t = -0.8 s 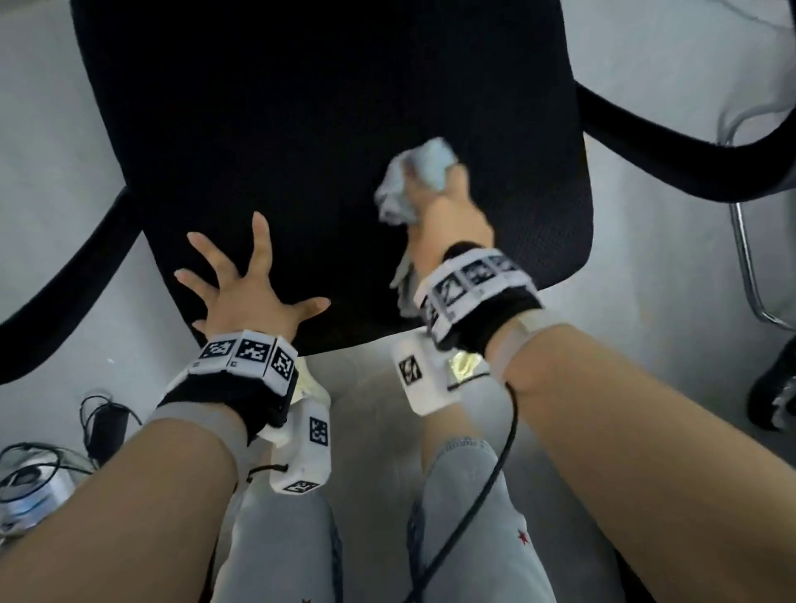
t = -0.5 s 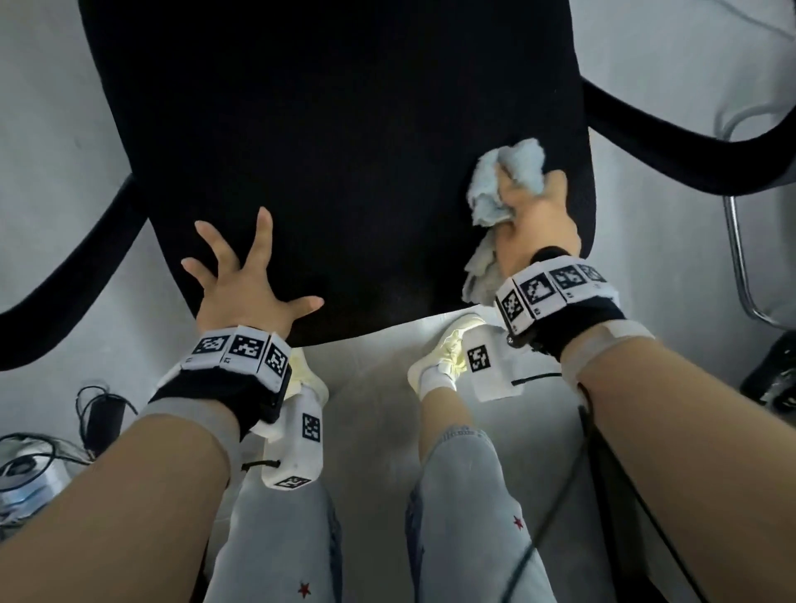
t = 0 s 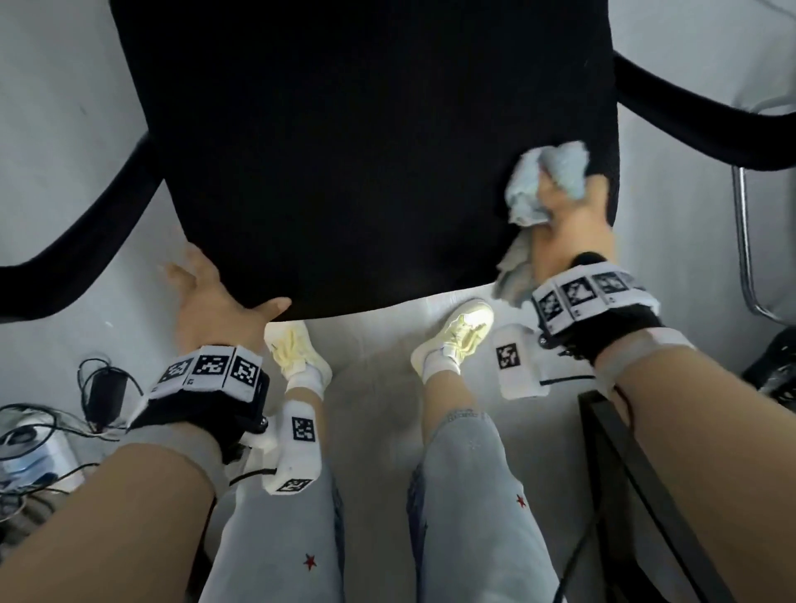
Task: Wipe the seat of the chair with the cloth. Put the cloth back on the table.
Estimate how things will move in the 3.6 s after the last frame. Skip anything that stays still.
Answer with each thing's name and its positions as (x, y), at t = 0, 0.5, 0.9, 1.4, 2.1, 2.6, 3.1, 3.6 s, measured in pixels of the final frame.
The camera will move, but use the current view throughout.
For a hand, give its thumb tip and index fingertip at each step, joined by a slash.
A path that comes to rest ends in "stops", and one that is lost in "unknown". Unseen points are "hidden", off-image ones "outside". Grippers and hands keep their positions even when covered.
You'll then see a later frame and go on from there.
light blue knitted cloth: (540, 193) (282, 280) (521, 175) (451, 199) (457, 274) (714, 392) outside outside
left hand: (283, 299)/(201, 241) (257, 302)/(254, 296) (279, 307)/(266, 310) (269, 302)/(254, 306) (446, 264)/(367, 173) (694, 337)/(668, 292) outside outside
right hand: (516, 206)/(518, 189) (293, 289)/(280, 260) (512, 192)/(531, 157) (431, 213)/(442, 201) (486, 243)/(468, 226) outside/(792, 301) outside outside

